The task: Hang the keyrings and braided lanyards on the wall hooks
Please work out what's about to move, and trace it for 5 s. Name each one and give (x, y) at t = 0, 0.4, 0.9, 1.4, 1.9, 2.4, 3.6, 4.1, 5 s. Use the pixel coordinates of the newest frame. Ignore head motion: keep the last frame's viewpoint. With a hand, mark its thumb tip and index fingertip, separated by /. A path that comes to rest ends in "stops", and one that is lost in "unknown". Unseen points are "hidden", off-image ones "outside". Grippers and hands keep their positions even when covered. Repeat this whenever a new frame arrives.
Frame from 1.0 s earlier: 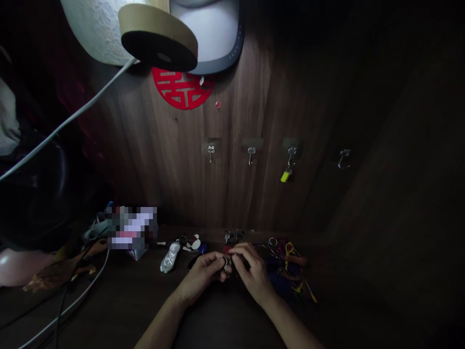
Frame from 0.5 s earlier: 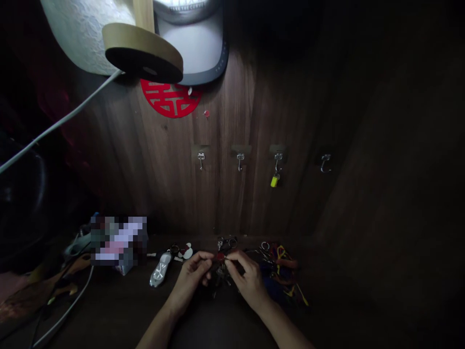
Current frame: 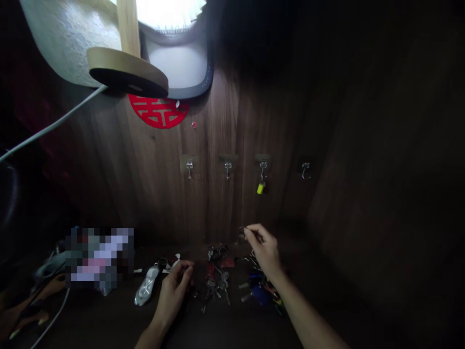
small keyring with dark keys: (243, 234) (266, 192) (264, 187) stops
bunch of silver keys with red tag: (216, 286) (216, 286) (216, 286) (216, 286) (216, 286) (216, 286) (205, 288) (208, 287) (202, 284)
left hand: (193, 267)/(193, 266) (195, 266)/(196, 269) (196, 265)/(196, 269) (197, 265)/(196, 269) (192, 266)/(193, 267) (181, 262)/(183, 261) (204, 287)/(206, 277) (204, 280)/(210, 280) (195, 267)/(199, 280)
right hand: (247, 230)/(245, 235) (272, 184)/(272, 188) (267, 178)/(267, 182) (268, 190)/(267, 188) (258, 220)/(256, 218) (224, 254)/(220, 253) (208, 273)/(208, 277) (208, 268)/(209, 271) (205, 278)/(203, 277)

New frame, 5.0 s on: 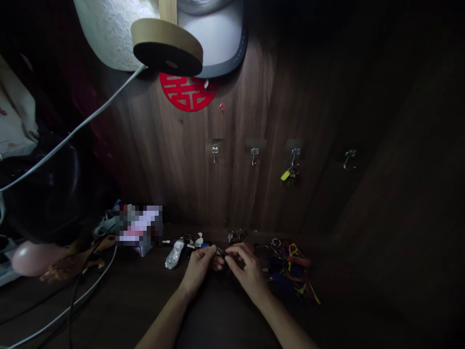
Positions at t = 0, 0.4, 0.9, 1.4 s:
left hand: (218, 245)/(221, 257) (222, 250)/(225, 261) (223, 252)/(225, 245) (224, 252)/(223, 260)

